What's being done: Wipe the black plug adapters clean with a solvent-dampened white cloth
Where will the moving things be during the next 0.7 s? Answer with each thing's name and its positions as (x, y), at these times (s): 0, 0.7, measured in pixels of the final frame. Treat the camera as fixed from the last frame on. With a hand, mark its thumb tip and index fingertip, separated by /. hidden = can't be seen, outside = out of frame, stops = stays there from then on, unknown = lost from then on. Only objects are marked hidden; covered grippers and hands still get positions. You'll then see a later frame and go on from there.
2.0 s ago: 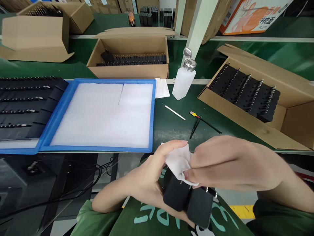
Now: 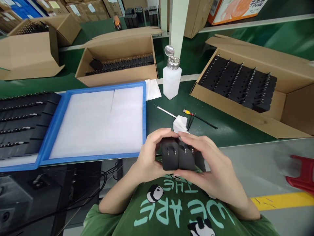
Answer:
bunch of black plug adapters: (180, 155) (277, 123)
left hand: (185, 174)/(169, 130) (212, 142)/(219, 110)
right hand: (178, 168)/(182, 138) (310, 137)/(275, 111)

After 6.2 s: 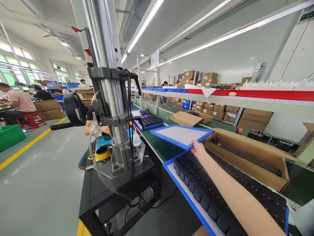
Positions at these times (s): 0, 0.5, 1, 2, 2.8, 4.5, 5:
empty blue tray with white foam: (182, 136) (170, 139) (168, 137) stops
blue tray filled with black adapters: hidden hidden (219, 192) (213, 172) (213, 166) stops
row of four black plug adapters: hidden hidden hidden (238, 215) (233, 204) hidden hidden
right hand: (192, 137)/(192, 139) (177, 139)/(177, 141) (240, 204)/(232, 184) outside/(256, 231) (245, 222)/(251, 206) unknown

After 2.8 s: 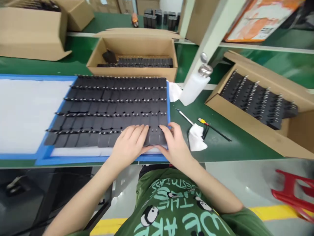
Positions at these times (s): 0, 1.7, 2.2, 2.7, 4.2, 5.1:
white wiping cloth: (197, 138) (197, 138) (197, 138) (197, 138) (217, 120) (232, 154)
row of four black plug adapters: (149, 136) hidden hidden hidden (195, 147) (195, 147)

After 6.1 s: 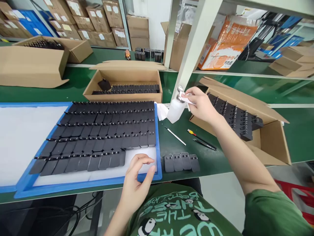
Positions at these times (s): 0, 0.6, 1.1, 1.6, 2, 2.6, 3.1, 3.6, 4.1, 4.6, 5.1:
white wiping cloth: (186, 100) (190, 100) (206, 175) (187, 174) (196, 181) (174, 166) (168, 172) (174, 165) (175, 165) (173, 163) (206, 177)
left hand: (152, 165)/(154, 164) (155, 167)/(156, 164) (186, 171)/(182, 148) (181, 163)/(182, 153) (182, 170)/(179, 146) (174, 163)/(174, 143) (168, 164)/(166, 142) (170, 168)/(168, 144) (172, 162)/(176, 144) (172, 162)/(177, 144) (190, 168)/(189, 148)
right hand: (186, 99)/(181, 102) (191, 94)/(187, 95) (211, 175)/(202, 162) (192, 176)/(182, 165) (198, 181)/(186, 169) (179, 173)/(173, 161) (172, 177)/(165, 165) (181, 171)/(173, 159) (181, 172)/(173, 161) (179, 171)/(173, 159) (210, 177)/(200, 164)

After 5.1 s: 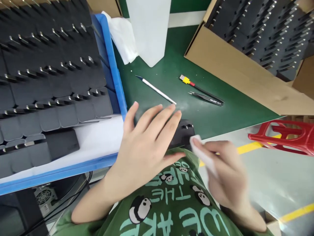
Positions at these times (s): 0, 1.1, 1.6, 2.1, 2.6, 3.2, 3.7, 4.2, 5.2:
white wiping cloth: (202, 154) hidden (201, 149) (175, 137) (150, 126) (192, 120) (218, 137) (200, 123) (183, 120)
row of four black plug adapters: (174, 134) (177, 132) (180, 130) (166, 135) (167, 135) (167, 134) (167, 133) (172, 135) (164, 134)
left hand: (178, 145)/(178, 116) (184, 145)/(187, 114) (193, 138)/(191, 119) (183, 169)/(191, 157) (174, 151)/(185, 144) (176, 151)/(184, 144) (175, 155)/(185, 147) (168, 156)/(166, 126) (186, 151)/(190, 145)

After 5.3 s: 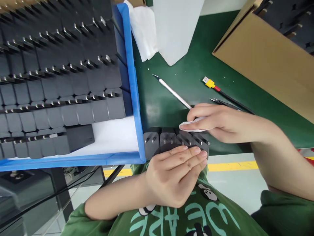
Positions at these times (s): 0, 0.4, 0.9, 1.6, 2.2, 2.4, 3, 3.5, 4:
white wiping cloth: (192, 125) (184, 134) (170, 163) (164, 151) (166, 172) (223, 125) (210, 122) stops
row of four black plug adapters: (176, 143) (175, 144) (174, 148) (175, 148) (176, 149) (175, 148) (176, 147) (175, 151) hidden
black tweezers: (225, 104) (225, 104) (225, 104) (225, 104) (225, 104) (225, 104) (232, 108) hidden hidden
left hand: (200, 168)/(206, 162) (200, 165)/(205, 159) (166, 163)/(161, 127) (159, 148)/(164, 125) (162, 150)/(164, 124) (164, 154)/(164, 123) (164, 153)/(165, 131) (167, 159)/(165, 140) unknown
right hand: (203, 123)/(185, 137) (186, 130)/(175, 133) (181, 179)/(161, 159) (168, 174)/(159, 148) (179, 186)/(159, 165) (242, 139)/(236, 116) (227, 107)/(228, 106) outside unknown

